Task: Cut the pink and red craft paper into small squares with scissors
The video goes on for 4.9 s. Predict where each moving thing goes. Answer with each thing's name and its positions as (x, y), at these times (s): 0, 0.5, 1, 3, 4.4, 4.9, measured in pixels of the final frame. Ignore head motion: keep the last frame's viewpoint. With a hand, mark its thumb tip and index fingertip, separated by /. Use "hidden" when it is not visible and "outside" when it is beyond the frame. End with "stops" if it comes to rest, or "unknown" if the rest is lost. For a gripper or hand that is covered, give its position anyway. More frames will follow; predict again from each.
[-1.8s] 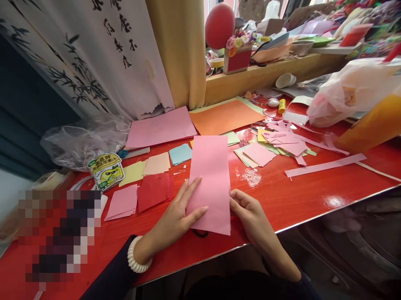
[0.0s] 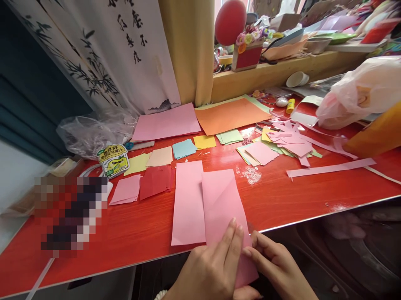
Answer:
creased pink paper sheet: (226, 218) (222, 217) (217, 215) (194, 189) stops
left hand: (268, 296)/(239, 230) (255, 289)/(239, 235) (214, 254)/(222, 233) unknown
right hand: (241, 246)/(254, 263) (246, 244)/(254, 249) (244, 245)/(248, 246) unknown

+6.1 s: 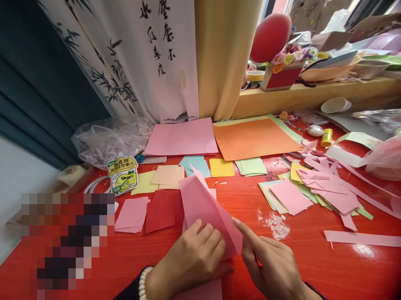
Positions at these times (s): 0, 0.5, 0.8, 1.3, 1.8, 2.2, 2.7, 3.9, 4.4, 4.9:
creased pink paper sheet: (209, 212) (229, 216) (220, 209) (192, 173) (189, 175) (187, 172) (192, 175) (280, 259) (253, 257) (249, 251)
black-handled scissors: (228, 244) (228, 244) (228, 244) (228, 244) (226, 241) (243, 244) (253, 232) hidden outside outside
left hand: (237, 271)/(220, 247) (239, 286)/(234, 238) (214, 234)/(210, 199) (189, 211)/(188, 198) (181, 208)/(182, 197) (177, 207)/(178, 194) (179, 210)/(175, 191) outside outside/(309, 262) (302, 245)/(294, 244)
right hand: (245, 245)/(238, 218) (247, 289)/(236, 295) outside (246, 255)/(232, 234) (248, 249)/(232, 239) (260, 250)/(264, 239) (248, 242)/(253, 220) unknown

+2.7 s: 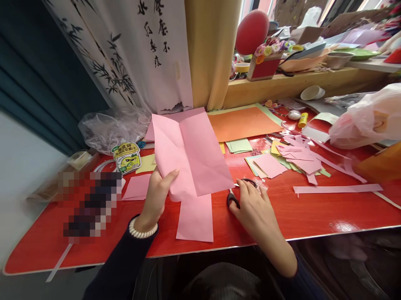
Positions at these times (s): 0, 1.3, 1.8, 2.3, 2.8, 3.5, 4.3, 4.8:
creased pink paper sheet: (189, 156) (273, 218) (249, 220) (253, 217) (233, 176) (233, 182) (249, 123) (209, 144)
black-handled scissors: (239, 189) hidden (312, 227) (311, 226) (295, 220) (276, 214) (271, 199) (277, 202)
left hand: (179, 167)/(175, 157) (293, 248)/(292, 214) (272, 222)/(273, 193) (265, 176)/(260, 175) (212, 143)/(207, 148) (205, 156)/(199, 162) (236, 188)/(238, 188) (209, 173)/(214, 180)

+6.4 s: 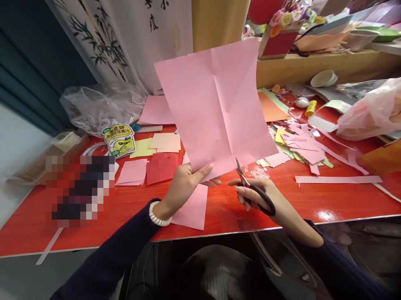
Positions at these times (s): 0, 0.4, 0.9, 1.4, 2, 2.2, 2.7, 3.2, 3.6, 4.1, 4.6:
creased pink paper sheet: (216, 111) (215, 111) (211, 116) (215, 117) (217, 124) (219, 124) (218, 127) (215, 130) (217, 130) (224, 124) (220, 126)
left hand: (216, 164)/(219, 172) (215, 164)/(218, 173) (215, 164)/(219, 175) (216, 167)/(219, 182) (217, 168)/(219, 184) (218, 168)/(220, 185) (218, 168)/(219, 185) (218, 169)/(219, 184) (219, 170)/(219, 184) (221, 172)/(221, 188) (222, 173)/(222, 189)
right hand: (234, 187)/(229, 190) (233, 190)/(237, 198) (233, 190)/(236, 198) (232, 187)/(232, 193) (233, 184)/(236, 195) (234, 184)/(235, 193) (232, 183)/(241, 196) (231, 184)/(235, 194) (233, 183)/(243, 193) (238, 181)/(246, 184) (238, 180)/(248, 183)

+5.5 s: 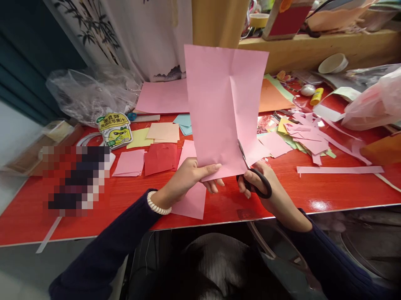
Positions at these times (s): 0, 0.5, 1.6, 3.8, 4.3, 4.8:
creased pink paper sheet: (227, 112) (226, 118) (231, 122) (228, 157) stops
black-handled scissors: (249, 170) (250, 168) (251, 166) hidden (251, 188) (250, 187)
left hand: (225, 167)/(222, 181) (225, 168)/(224, 184) (229, 171)/(225, 188) (214, 126)/(212, 130) (213, 129)/(208, 133) (215, 133)/(211, 137)
right hand: (239, 170)/(250, 178) (240, 169)/(245, 190) (242, 167)/(248, 186) unknown

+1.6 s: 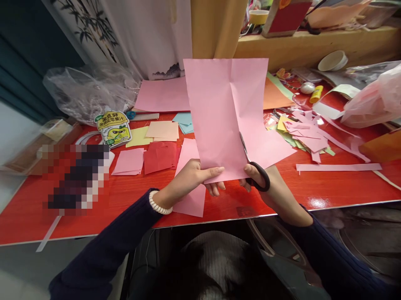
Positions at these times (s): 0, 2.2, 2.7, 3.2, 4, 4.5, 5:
creased pink paper sheet: (231, 119) (227, 155) (225, 156) (226, 158) (224, 158) stops
black-handled scissors: (250, 163) hidden (250, 186) (249, 184) (247, 183) stops
left hand: (228, 169)/(225, 185) (214, 124)/(211, 128) (212, 126)/(208, 131) (214, 131)/(210, 135) (215, 131)/(210, 136) (218, 135)/(213, 139) (218, 134)/(215, 138)

